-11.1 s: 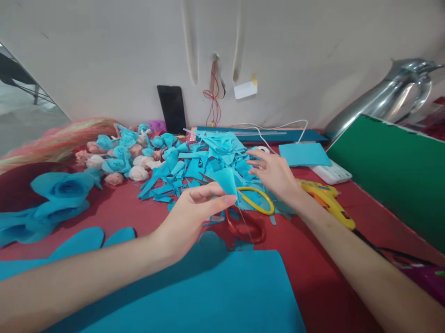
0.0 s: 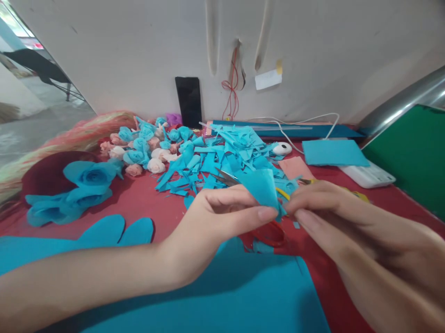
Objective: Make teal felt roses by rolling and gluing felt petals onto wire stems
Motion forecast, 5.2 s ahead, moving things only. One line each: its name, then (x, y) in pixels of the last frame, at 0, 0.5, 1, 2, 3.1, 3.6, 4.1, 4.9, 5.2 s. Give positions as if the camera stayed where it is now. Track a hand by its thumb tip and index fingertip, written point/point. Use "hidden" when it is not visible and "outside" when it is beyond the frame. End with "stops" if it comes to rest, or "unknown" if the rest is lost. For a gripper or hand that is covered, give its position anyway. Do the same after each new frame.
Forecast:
left hand: (278, 214)/(270, 232) (274, 214)/(265, 231) (277, 206)/(276, 203) (274, 206)/(262, 224) (274, 204)/(268, 218) (274, 203)/(269, 219) (278, 209)/(259, 217) (272, 203)/(275, 228) (276, 209)/(266, 229)
right hand: (302, 212)/(283, 221) (310, 227)/(285, 218) unknown

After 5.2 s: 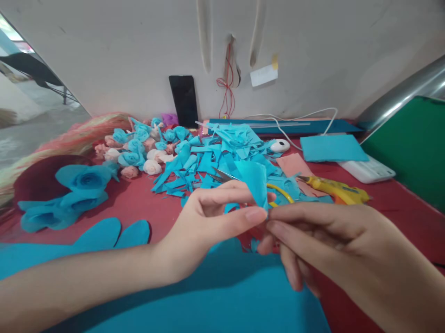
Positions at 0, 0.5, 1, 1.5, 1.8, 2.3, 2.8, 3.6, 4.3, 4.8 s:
left hand: (269, 210)/(258, 231) (266, 212)/(261, 237) (263, 210)/(262, 234) (267, 215)/(275, 240) (271, 216)/(280, 225) (274, 222)/(278, 230) (282, 237)/(282, 231) (276, 226)/(285, 228) (268, 217)/(276, 242) (267, 214)/(274, 226)
right hand: (267, 227)/(260, 249) (265, 232)/(262, 261) (264, 227)/(265, 261) (260, 234)/(264, 276) (256, 238)/(262, 279) (257, 240)/(259, 281) (256, 239)/(263, 272) (257, 232)/(256, 254) (259, 228)/(252, 252) (260, 221)/(258, 254)

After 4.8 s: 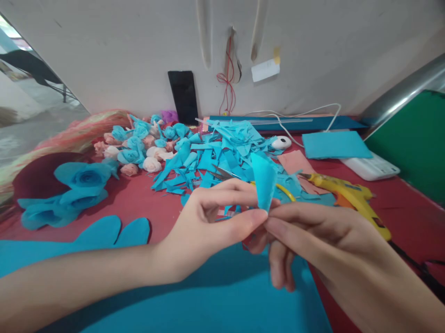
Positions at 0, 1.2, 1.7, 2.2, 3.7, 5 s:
teal felt cone on wire stem: (264, 180) (285, 167) (277, 175) (277, 178) (281, 176) (279, 175)
left hand: (268, 212)/(275, 225) (270, 213)/(265, 218) (273, 213)/(274, 216) (267, 213)/(266, 221) (271, 211)/(269, 222) (263, 210)/(259, 222)
right hand: (260, 220)/(258, 253) (270, 209)/(259, 233) (261, 219)/(264, 239) (266, 224)/(262, 244) (266, 218)/(262, 235) (267, 215)/(264, 231)

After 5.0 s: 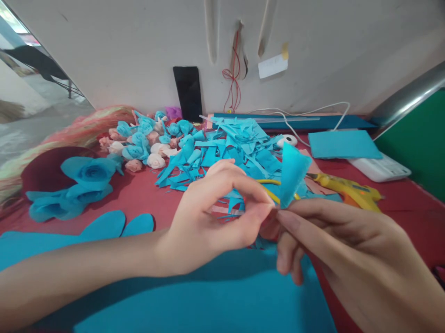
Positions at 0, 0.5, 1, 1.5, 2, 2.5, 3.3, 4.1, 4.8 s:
teal felt cone on wire stem: (292, 172) (292, 173) (291, 172) (292, 172) (328, 148) (333, 144) stops
left hand: (274, 207)/(271, 220) (280, 208)/(275, 218) (271, 205)/(271, 219) (270, 201)/(269, 213) (274, 193)/(287, 192) (287, 216)/(260, 206) (274, 194)/(287, 175) (295, 229)/(267, 234) (285, 233)/(296, 241)
right hand: (278, 213)/(274, 230) (279, 218)/(272, 235) (274, 216)/(266, 221) (280, 210)/(273, 229) (306, 200)/(298, 210) (312, 198)/(304, 210) (305, 191)/(299, 204) (309, 197)/(305, 212) (325, 174)/(304, 199)

